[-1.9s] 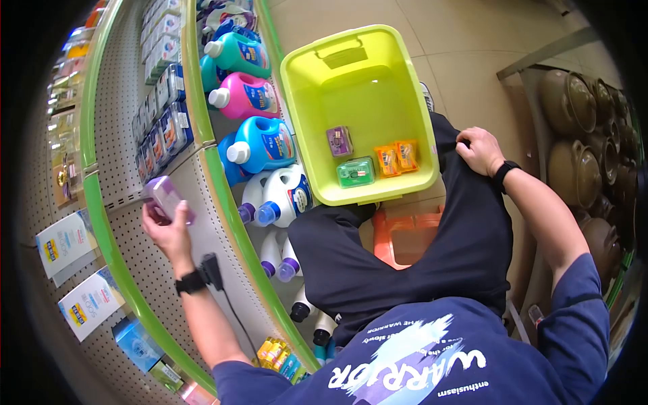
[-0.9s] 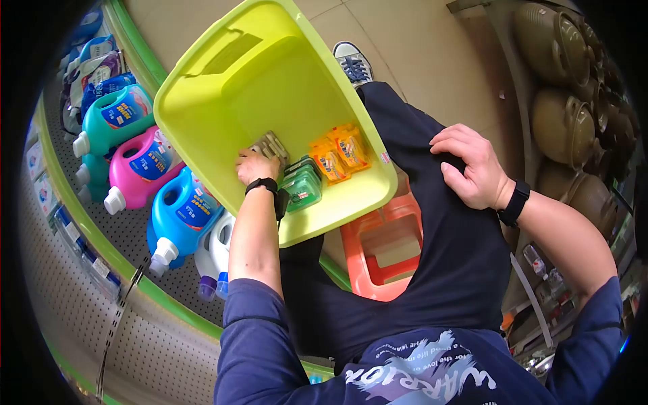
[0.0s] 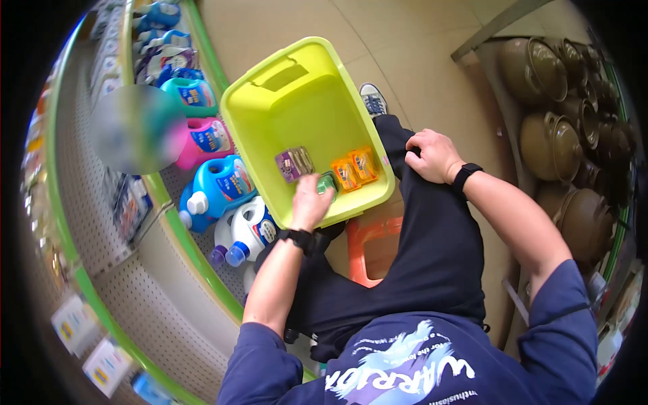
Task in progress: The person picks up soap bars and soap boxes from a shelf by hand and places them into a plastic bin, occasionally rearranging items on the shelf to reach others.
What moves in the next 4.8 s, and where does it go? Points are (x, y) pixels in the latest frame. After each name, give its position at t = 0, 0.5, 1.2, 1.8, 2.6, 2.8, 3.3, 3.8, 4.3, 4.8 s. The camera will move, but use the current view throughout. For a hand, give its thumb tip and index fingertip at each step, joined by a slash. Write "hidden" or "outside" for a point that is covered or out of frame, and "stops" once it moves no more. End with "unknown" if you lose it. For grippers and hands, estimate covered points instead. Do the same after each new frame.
dark blue soap box with orange picture: (137, 197) (137, 197) (134, 192) (119, 194) (320, 136) (320, 137) (320, 148) (320, 148) (320, 148) hidden
dark blue soap box with orange picture: (128, 210) (128, 210) (128, 210) (128, 210) (128, 210) (128, 210) (128, 210) (129, 204) (128, 211) (314, 139)
left hand: (329, 190)/(316, 174) (354, 289)/(335, 264) (139, 192)/(131, 198) (137, 190)/(107, 197) (330, 139)/(306, 131) (330, 143)/(307, 136) (205, 144)/(195, 131) (138, 207)/(124, 212) (138, 212)/(119, 219) (327, 152)/(296, 132)
right hand: (408, 154)/(412, 151) (406, 169)/(415, 158) (399, 159)/(409, 154) (403, 157)/(413, 154) (415, 151)/(415, 141) (417, 149)/(414, 136) (407, 154)/(407, 149) (402, 161)/(410, 158) (402, 160)/(411, 157) (413, 156)/(417, 154)

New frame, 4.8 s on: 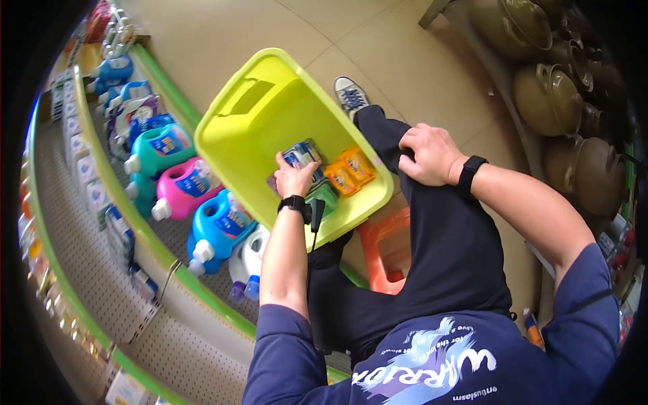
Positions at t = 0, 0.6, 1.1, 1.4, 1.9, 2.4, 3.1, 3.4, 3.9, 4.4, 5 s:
dark blue soap box with orange picture: (145, 283) (145, 283) (145, 283) (140, 277) (138, 269) (213, 218) (302, 157) (300, 155) (306, 159) stops
left hand: (315, 167)/(277, 154) (319, 154)/(284, 151) (240, 212)/(228, 203) (153, 295)/(144, 294) (147, 272)/(141, 282) (230, 243)/(183, 228) (315, 158)/(284, 153) (309, 158)/(275, 149) (148, 280)/(134, 280) (144, 280)/(138, 291) (168, 294)/(145, 298)
right hand: (403, 158)/(408, 152) (410, 149)/(407, 137) (395, 158)/(397, 151) (395, 163)/(398, 155) (389, 156)/(392, 149) (394, 160)/(400, 154) (404, 148)/(405, 140) (401, 151)/(401, 143) (394, 156)/(393, 149) (398, 147)/(398, 140) (387, 153)/(394, 146)

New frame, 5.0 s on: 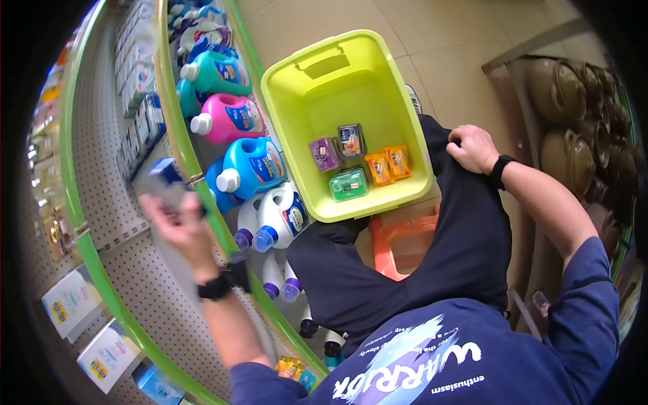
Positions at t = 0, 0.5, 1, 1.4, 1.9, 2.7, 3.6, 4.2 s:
dark blue soap box with orange picture: (168, 187) (344, 141) (346, 133) (346, 140) stops
gray and navy soap box: (150, 115) (150, 115) (150, 115) (150, 115) (151, 115) (384, 119) (384, 117) (374, 120)
left hand: (190, 193)/(153, 192) (365, 149)/(328, 138) (362, 139)/(324, 128) (230, 115)/(205, 99) (155, 111)/(132, 124) (395, 121)/(362, 111) (390, 121)/(373, 110) (144, 137)/(129, 148)
right hand: (451, 145)/(454, 144) (459, 145)/(462, 144) (462, 142)/(462, 138) (461, 142)/(460, 140) (455, 144)/(456, 142) (464, 144)/(465, 141) (463, 139)/(460, 131) (454, 142)/(455, 140)

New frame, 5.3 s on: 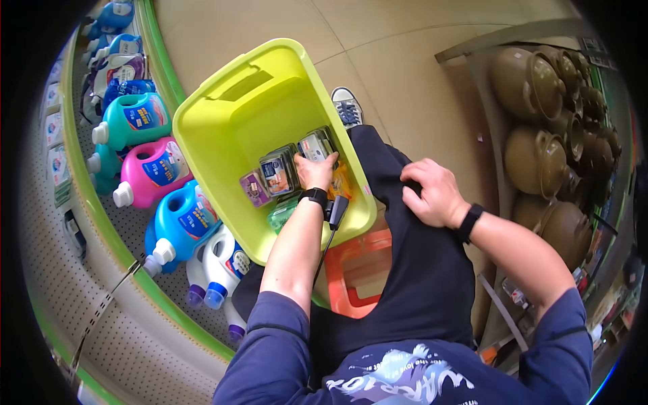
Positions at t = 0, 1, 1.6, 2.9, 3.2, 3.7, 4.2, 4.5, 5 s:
gray and navy soap box: (316, 148) (290, 168) (290, 168) hidden hidden hidden hidden hidden hidden
gray and navy soap box: (60, 272) (60, 272) (74, 225) (319, 142) (322, 147) stops
gray and navy soap box: (74, 242) (74, 242) (74, 242) (74, 242) (74, 242) (78, 244) (81, 245) (57, 238) (311, 166)
left hand: (333, 154)/(296, 154) (212, 187)/(198, 168) (78, 228)/(77, 237) (337, 153)/(305, 150) (321, 165)/(301, 160) (58, 215)/(51, 216) (82, 244)/(84, 249) (69, 253)/(55, 255) (333, 177)/(292, 169)
right hand: (408, 189)/(408, 182) (405, 189)/(403, 180) (397, 188)/(397, 181) (415, 184)/(412, 174) (410, 186)/(406, 175) (402, 184)/(399, 174) (395, 183)/(395, 175) (395, 188)/(400, 182) (408, 189)/(410, 184)

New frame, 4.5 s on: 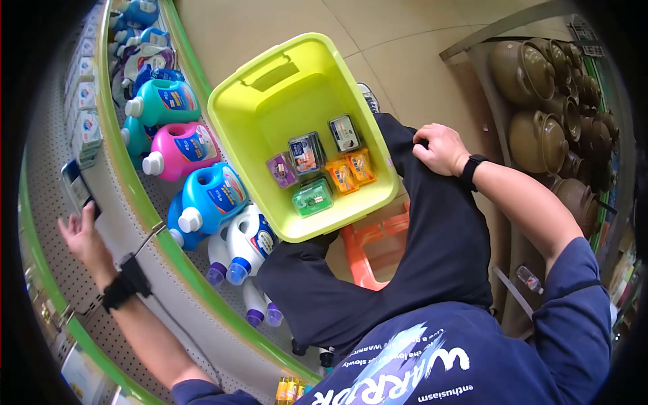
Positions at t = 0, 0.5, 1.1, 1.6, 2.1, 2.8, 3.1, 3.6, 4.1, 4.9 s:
gray and navy soap box: (79, 189) (337, 144) (344, 135) stops
orange wrapped soap bar: (340, 176) (340, 176) (340, 176) (340, 176) (337, 170) (347, 183) (274, 327) (259, 362) (269, 366) (267, 366)
left hand: (90, 204)/(72, 209) (358, 152)/(320, 146) (350, 159)/(329, 149) (327, 207)/(321, 198) (345, 178)/(331, 171) (354, 191)/(341, 186) (284, 341)/(260, 325) (265, 368)/(247, 364) (278, 368)/(258, 369) (311, 377)/(289, 381)
right hand: (417, 146)/(419, 144) (427, 148)/(428, 147) (427, 144)/(426, 141) (421, 150)/(424, 149) (428, 144)/(427, 141) (425, 149)/(422, 145) (417, 149)/(416, 143) (416, 145)/(417, 133) (412, 157)/(415, 144) (422, 160)/(425, 150)

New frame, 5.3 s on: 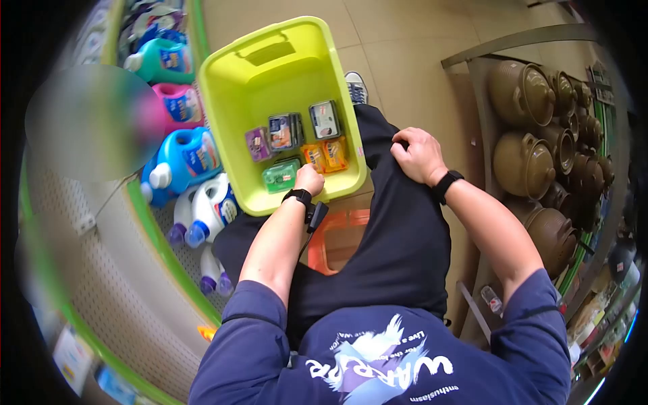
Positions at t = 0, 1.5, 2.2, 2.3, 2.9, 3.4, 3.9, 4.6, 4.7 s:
orange wrapped soap bar: (313, 157) (193, 312) stops
orange wrapped soap bar: hidden (312, 168) (312, 168) (312, 168) (313, 152) (314, 152) (176, 301) (193, 319) (193, 319)
left hand: (320, 176)/(315, 167) (200, 323)/(185, 314) (190, 330)/(170, 328) (212, 317)/(197, 311) (324, 164)/(309, 157) (325, 163)/(310, 160) (200, 306)/(163, 291) (197, 325)/(185, 318) (199, 326)/(186, 318)
right hand: (396, 144)/(396, 142) (388, 156)/(392, 147) (390, 156)/(397, 151) (390, 155)/(396, 149) (395, 141)/(396, 137) (393, 140)/(394, 135) (381, 144)/(386, 139) unknown

